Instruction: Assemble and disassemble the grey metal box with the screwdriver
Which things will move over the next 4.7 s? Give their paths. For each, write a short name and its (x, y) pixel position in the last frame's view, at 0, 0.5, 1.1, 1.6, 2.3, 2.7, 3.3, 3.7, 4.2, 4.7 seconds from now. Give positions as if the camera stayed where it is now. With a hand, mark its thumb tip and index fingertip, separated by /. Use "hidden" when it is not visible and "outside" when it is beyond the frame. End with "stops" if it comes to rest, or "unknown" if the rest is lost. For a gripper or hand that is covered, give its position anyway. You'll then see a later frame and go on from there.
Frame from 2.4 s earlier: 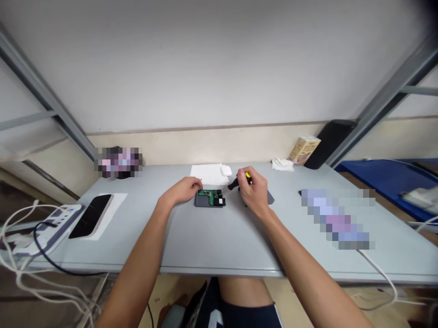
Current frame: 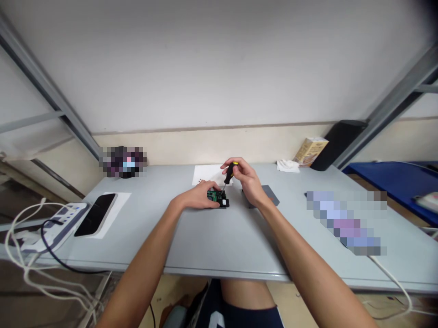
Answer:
left hand: (218, 206)/(221, 193) (219, 206)/(222, 193) (219, 206)/(221, 193) (219, 206)/(221, 194) (218, 205)/(220, 199) (219, 206)/(219, 202) (220, 205)/(219, 202) (220, 205)/(220, 202) (220, 205)/(220, 201) (217, 205)/(221, 188)
right hand: (232, 166)/(226, 165) (238, 162)/(234, 169) (235, 163)/(235, 168) (232, 166)/(230, 170) (233, 165)/(231, 168) (233, 166)/(232, 169) (235, 164)/(230, 162) stops

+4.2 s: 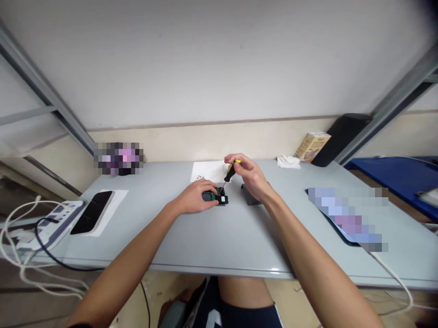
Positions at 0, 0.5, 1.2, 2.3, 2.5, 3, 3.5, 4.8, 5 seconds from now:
left hand: (218, 202)/(218, 198) (215, 202)/(219, 185) (217, 198)/(221, 191) (219, 202)/(218, 199) stops

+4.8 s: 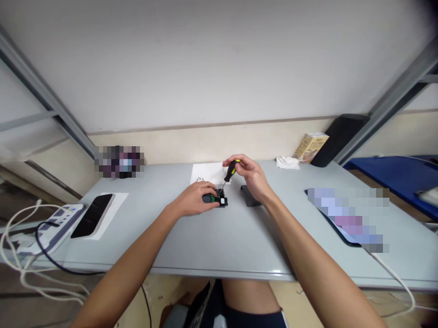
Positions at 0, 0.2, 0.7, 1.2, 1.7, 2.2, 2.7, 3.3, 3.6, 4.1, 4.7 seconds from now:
right hand: (232, 164)/(229, 161) (230, 165)/(230, 165) (234, 163)/(230, 160) (234, 164)/(234, 165) (232, 166)/(228, 163) (230, 167)/(229, 167) (230, 166)/(228, 165) (229, 168)/(228, 166) (227, 167)/(227, 165) (228, 167)/(227, 163) (225, 170)/(225, 162)

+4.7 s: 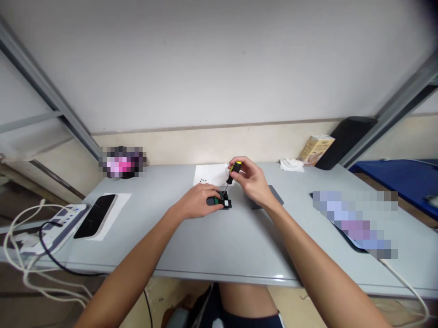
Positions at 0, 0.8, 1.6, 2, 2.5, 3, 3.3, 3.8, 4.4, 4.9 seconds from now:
left hand: (223, 206)/(222, 203) (215, 195)/(219, 197) (217, 198)/(223, 197) (217, 198)/(224, 196) (217, 199)/(223, 196) (218, 202)/(223, 198) (218, 203)/(222, 199) (221, 207)/(222, 200) stops

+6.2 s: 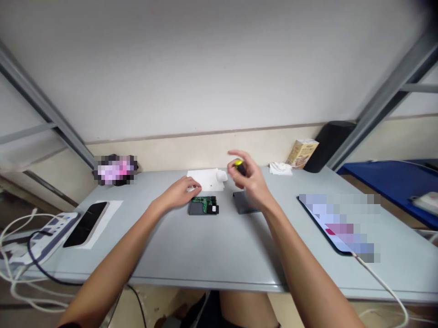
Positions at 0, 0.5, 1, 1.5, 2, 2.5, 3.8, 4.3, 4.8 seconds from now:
black and yellow screwdriver: (241, 169) (221, 194) (225, 207) (243, 193) (250, 191) (238, 190) (256, 176) (242, 184) (235, 184)
green circuit board: (208, 204) (211, 197) (212, 221) (208, 223) stops
grey metal box base: (202, 208) (198, 206) (190, 205) (186, 205) stops
grey metal box lid: (248, 202) (248, 202) (248, 202) (245, 201) (248, 198) (248, 201) (248, 201) (236, 202) (227, 203)
small black screw: hidden hidden hidden hidden (235, 216) (235, 216) (199, 190) (213, 184) (211, 185)
left hand: (201, 191)/(202, 191) (193, 216)/(198, 192) (188, 216)/(192, 190) (185, 215)/(190, 194) (188, 216)/(192, 195) (190, 218)/(195, 193) (206, 190)/(208, 194) (214, 182)/(211, 184) (216, 209)/(218, 207)
right hand: (227, 172)/(224, 158) (215, 205)/(210, 193) (223, 229)/(210, 212) (238, 215)/(228, 191) (250, 209)/(240, 191) (228, 176)/(232, 180) (266, 156)/(267, 163) (250, 164)/(251, 171) (242, 167)/(243, 173)

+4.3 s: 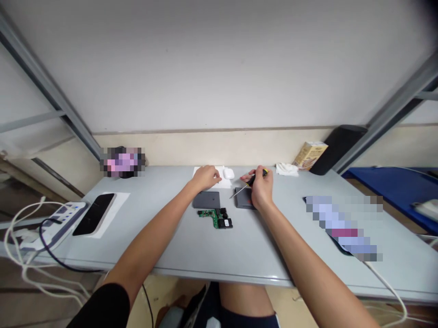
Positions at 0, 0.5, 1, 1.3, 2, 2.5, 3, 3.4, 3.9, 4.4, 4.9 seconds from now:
black and yellow screwdriver: (250, 181) (244, 181) (239, 182) (237, 181) (240, 182) (245, 179) (242, 180) (246, 177) (264, 173) (246, 187) (243, 184)
grey metal box lid: (248, 198) (240, 198) (235, 198) stops
left hand: (220, 178)/(218, 180) (226, 204)/(227, 202) (234, 222)/(233, 225) (214, 194)/(213, 200) (204, 187)/(201, 198) (204, 187)/(202, 198) (202, 186)/(200, 196) (201, 186)/(200, 195) (200, 183)/(197, 193) (192, 182)/(184, 190) (197, 192)/(185, 198)
right hand: (261, 162)/(260, 169) (254, 164)/(252, 170) (248, 164)/(248, 170) (244, 164)/(244, 171) (247, 163)/(248, 170) (253, 163)/(254, 168) (251, 162)/(251, 168) (258, 161)/(256, 167) (273, 159)/(273, 164) (233, 184)/(233, 185) (228, 185)/(225, 183)

